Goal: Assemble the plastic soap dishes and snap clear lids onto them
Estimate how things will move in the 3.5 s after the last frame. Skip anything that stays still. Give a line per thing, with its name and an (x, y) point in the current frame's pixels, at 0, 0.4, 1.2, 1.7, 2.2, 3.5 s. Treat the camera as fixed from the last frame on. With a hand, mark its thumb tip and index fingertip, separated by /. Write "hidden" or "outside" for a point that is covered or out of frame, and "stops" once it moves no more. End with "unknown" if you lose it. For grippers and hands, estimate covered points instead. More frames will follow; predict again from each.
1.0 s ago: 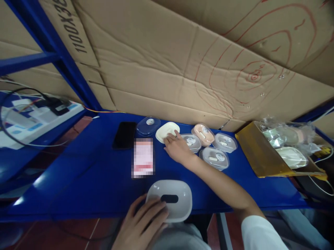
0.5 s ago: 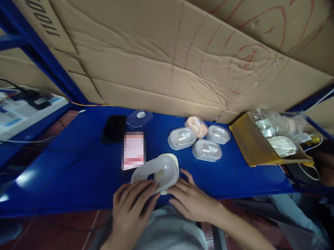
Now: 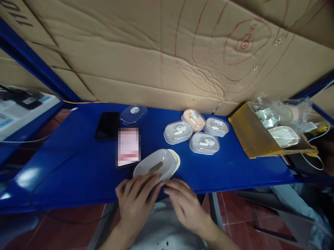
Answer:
gray slotted soap dish tray: (156, 167) (165, 163) (164, 173) (167, 174) (168, 183) (181, 165)
clear lid with round sticker: (134, 114) (134, 114) (135, 116) (147, 120) (168, 179) (181, 163)
left hand: (157, 179)/(159, 176) (168, 183)/(172, 173) (156, 188)/(161, 182) (158, 189)/(148, 162) (160, 195)/(150, 159) (157, 179)/(161, 168)
right hand: (173, 197)/(162, 190) (182, 166)/(174, 154) (144, 125)/(132, 118) (154, 136)/(142, 115) (176, 196)/(164, 179) (209, 173)/(203, 166)

